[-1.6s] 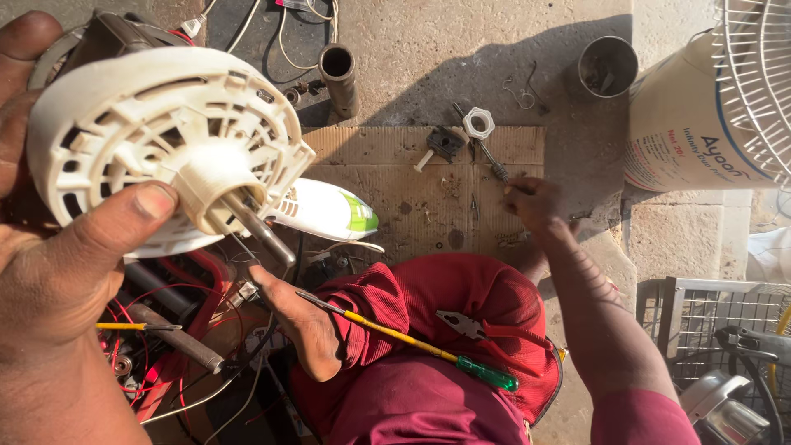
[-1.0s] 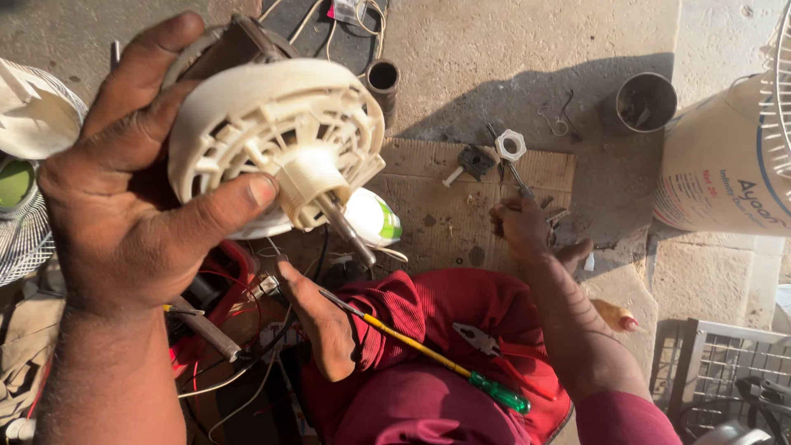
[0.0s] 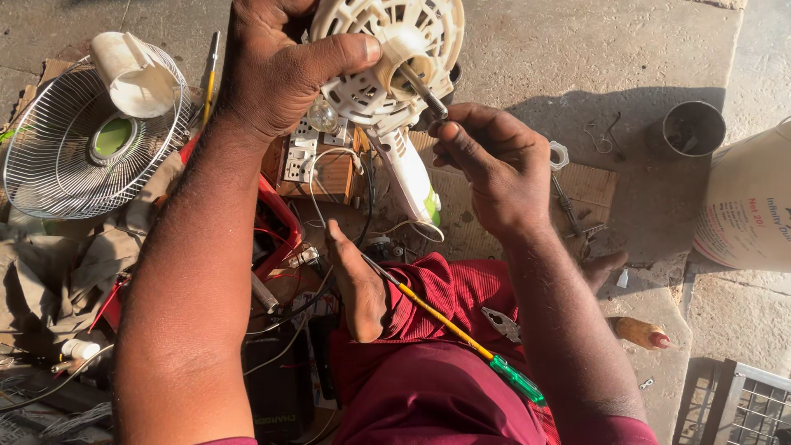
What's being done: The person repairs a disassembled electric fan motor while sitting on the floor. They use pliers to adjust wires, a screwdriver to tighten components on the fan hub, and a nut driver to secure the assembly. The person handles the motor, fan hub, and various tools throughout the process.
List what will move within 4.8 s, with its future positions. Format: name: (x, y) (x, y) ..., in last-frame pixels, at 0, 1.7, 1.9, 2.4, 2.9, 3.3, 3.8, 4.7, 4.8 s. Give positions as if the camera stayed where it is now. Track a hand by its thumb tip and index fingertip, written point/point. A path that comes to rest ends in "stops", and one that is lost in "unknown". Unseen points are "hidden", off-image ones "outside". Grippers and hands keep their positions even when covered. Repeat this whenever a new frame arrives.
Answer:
fan motor with white plastic housing: (388, 52) (414, 58) (435, 31) (444, 23) (441, 28) (440, 33) (438, 32) (397, 26) (396, 25)
left hand: (366, 55)/(362, 30) (409, 38)/(391, 29) (422, 47)/outside (439, 52)/outside (436, 54)/outside (435, 55)/outside (433, 52)/outside (383, 51)/outside (382, 50)/outside
right hand: (452, 132)/(448, 117) (434, 93)/(440, 84) (445, 88)/(451, 90) (452, 99)/(456, 94) (450, 91)/(456, 90) (450, 86)/(454, 78) (447, 87)/(452, 75) (412, 97)/(426, 79) (413, 95)/(426, 76)

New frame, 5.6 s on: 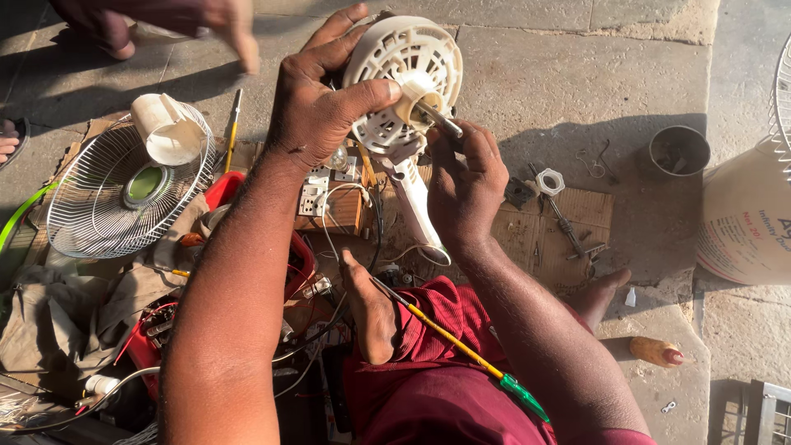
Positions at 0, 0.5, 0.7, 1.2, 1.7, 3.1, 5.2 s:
fan motor with white plastic housing: (404, 82) (404, 81) (406, 81) (405, 80) (436, 71) (440, 76) hidden
left hand: (388, 97)/(381, 37) (393, 97)/(386, 34) (398, 97)/(386, 33) (401, 93)/(385, 32) (432, 92)/(405, 34) (439, 97)/(417, 38) unknown
right hand: (435, 136)/(444, 126) (428, 132)/(433, 121) (424, 131)/(433, 124) (428, 126)/(437, 119) (446, 123)/(456, 118) (451, 120)/(458, 111) (479, 369)/(481, 360)

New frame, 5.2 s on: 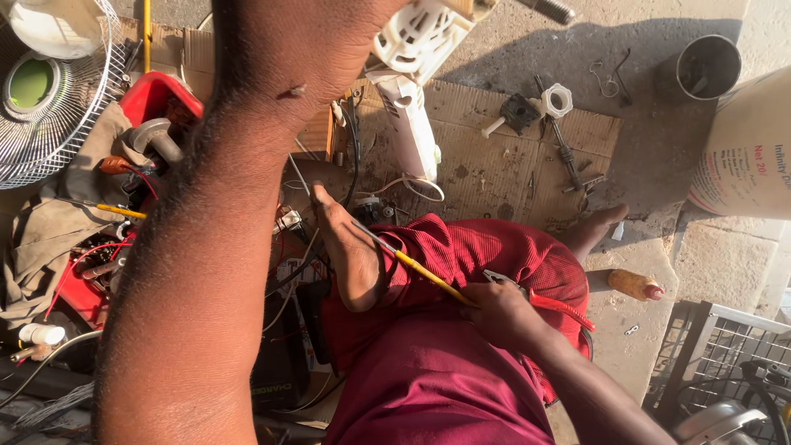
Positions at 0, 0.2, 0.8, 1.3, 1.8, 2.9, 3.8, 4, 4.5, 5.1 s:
yellow screwdriver shaft: (423, 271) (482, 277) outside (778, 360) hidden outside outside outside outside outside
green screwdriver handle: hidden hidden (783, 186) (712, 197) outside hidden hidden hidden hidden hidden
right hand: (464, 311)/(466, 301) (536, 318)/(532, 303) outside (730, 261)/(716, 217) outside (780, 224)/(779, 198) outside/(783, 351) (760, 432)/(723, 398) (778, 433)/(733, 404) (732, 256)/(745, 227)

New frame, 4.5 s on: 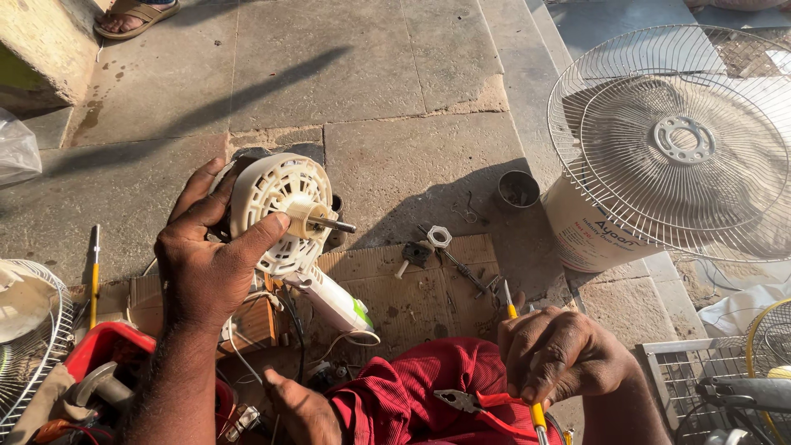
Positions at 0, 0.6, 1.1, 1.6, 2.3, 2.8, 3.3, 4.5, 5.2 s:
fan motor with white plastic housing: (282, 213) (285, 207) (285, 194) (287, 193) (288, 194) (288, 192) stops
yellow screwdriver shaft: (524, 365) (512, 279) (510, 236) (501, 230) (496, 231) (493, 231) (491, 217) (506, 214) (488, 216)
left hand: (278, 223)/(250, 176) (282, 218)/(252, 169) (285, 204)/(246, 156) (287, 203)/(248, 157) (290, 204)/(249, 157) (288, 202)/(248, 154) (289, 197)/(247, 152) stops
right hand: (557, 402)/(533, 396) (519, 302)/(509, 282) (555, 241)/(583, 235) (534, 238)/(569, 229) (528, 238)/(560, 230) (531, 223)/(549, 221) (503, 202)/(518, 195) (520, 207)/(543, 206) (497, 209)/(521, 207)

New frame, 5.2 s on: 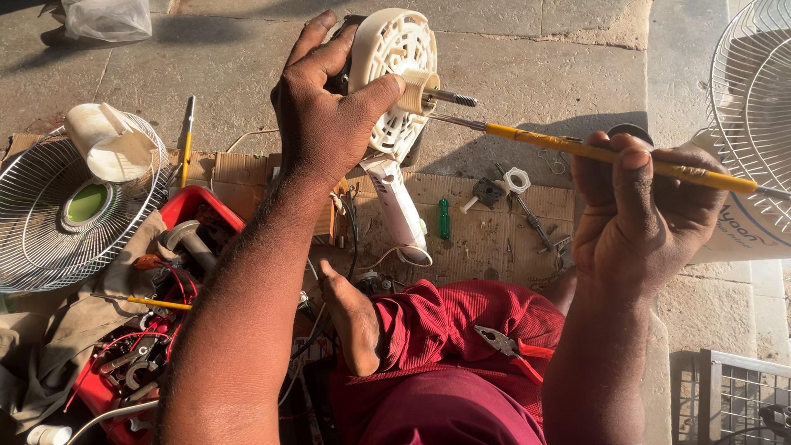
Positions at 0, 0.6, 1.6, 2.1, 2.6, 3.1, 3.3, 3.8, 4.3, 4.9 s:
fan motor with white plastic housing: (392, 82) (389, 79) (383, 79) (391, 80) (394, 85) (383, 84) (384, 79) (377, 98) (348, 141) (433, 149)
yellow screwdriver shaft: (620, 158) (613, 160) (618, 125) (616, 153) (616, 132) (611, 156) (615, 157) (630, 155) (540, 203) (736, 26)
left hand: (389, 88)/(356, 30) (389, 83)/(354, 24) (383, 82)/(342, 27) (391, 87)/(353, 30) (394, 86)/(357, 32) (387, 43)/(352, 35) (386, 42)/(352, 33) (369, 62)/(344, 49) (347, 101)/(304, 104) (453, 154)/(440, 97)
right hand: (637, 151)/(670, 155) (603, 163)/(632, 132) (568, 138)/(596, 112) (560, 141)/(580, 135) (570, 120)/(590, 116) (544, 145)/(564, 133) (549, 142)/(567, 133) (577, 147)/(579, 134) (539, 246)/(542, 215) (620, 2)/outside

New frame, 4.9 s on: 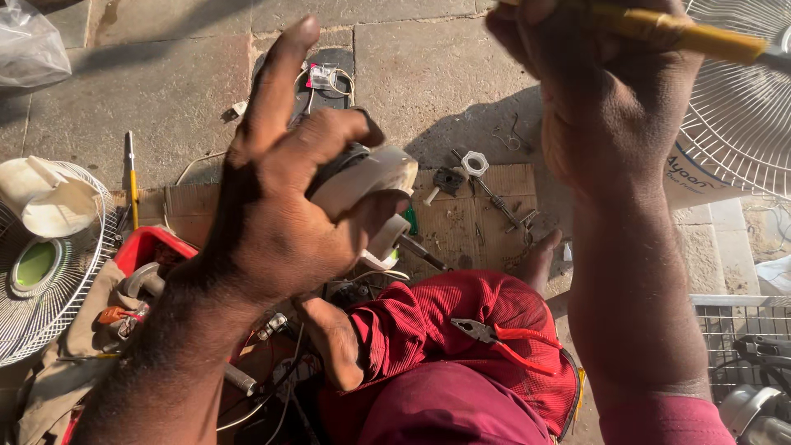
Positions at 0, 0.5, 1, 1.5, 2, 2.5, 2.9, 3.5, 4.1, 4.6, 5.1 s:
fan motor with white plastic housing: (365, 192) (371, 212) (357, 204) (360, 216) (361, 220) (337, 219) (344, 225) (343, 231) (350, 223) (355, 220) (265, 182)
yellow screwdriver shaft: (655, 27) (435, 92) (409, 95) (407, 114) (411, 111) (377, 98) (389, 107) (384, 115) (382, 115) (380, 117) (599, 110)
green screwdriver handle: (410, 220) (410, 220) (410, 220) (410, 220) (449, 209) (497, 195) outside outside (629, 35) (594, 46) hidden
left hand: (389, 191)/(360, 137) (386, 185)/(356, 155) (373, 186)/(345, 148) (372, 201)/(347, 158) (369, 206)/(345, 165) (347, 195)/(321, 154) (357, 203)/(333, 162) (359, 209)/(334, 170) (357, 205)/(335, 167) (371, 198)/(342, 165) (263, 125)/(256, 143)
right hand: (531, 12)/outside (489, 169)/(489, 134) (434, 256)/(435, 259) (432, 256)/(432, 254) (436, 261)/(433, 255) (512, 199)/(511, 177) outside outside (654, 29)/outside (557, 72)/outside (722, 163)/(767, 139)

